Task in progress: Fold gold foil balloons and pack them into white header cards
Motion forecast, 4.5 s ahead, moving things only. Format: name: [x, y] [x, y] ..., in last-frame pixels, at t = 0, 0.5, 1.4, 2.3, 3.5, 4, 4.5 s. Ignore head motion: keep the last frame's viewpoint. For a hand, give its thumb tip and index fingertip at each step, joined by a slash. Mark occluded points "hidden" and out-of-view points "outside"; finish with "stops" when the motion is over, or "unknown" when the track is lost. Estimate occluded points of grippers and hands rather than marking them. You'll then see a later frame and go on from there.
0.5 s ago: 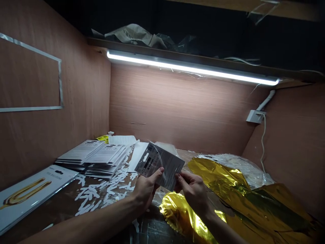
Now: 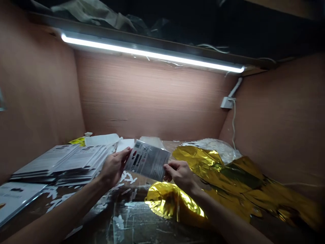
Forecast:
white header card in clear sleeve: [148, 161] [150, 159] [138, 159] [138, 161] [142, 163] stops
thin white straw: hidden hidden hidden [165, 151] [171, 149] [167, 163] [169, 157]
left hand: [133, 152]/[135, 151] [132, 154]/[137, 149] [138, 161]/[138, 157] [136, 160]/[137, 159] [138, 161]/[141, 159] [141, 164]/[144, 162] [142, 166]/[144, 164]
right hand: [164, 165]/[165, 176] [164, 163]/[166, 173] [193, 145]/[194, 142] [174, 149]/[171, 150] [175, 154]/[174, 158] [175, 162]/[171, 164] [176, 159]/[174, 163]

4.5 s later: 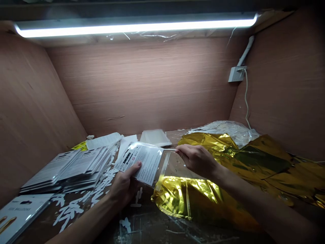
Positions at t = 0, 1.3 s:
right hand: [177, 151]/[177, 156] [173, 165]/[164, 164]

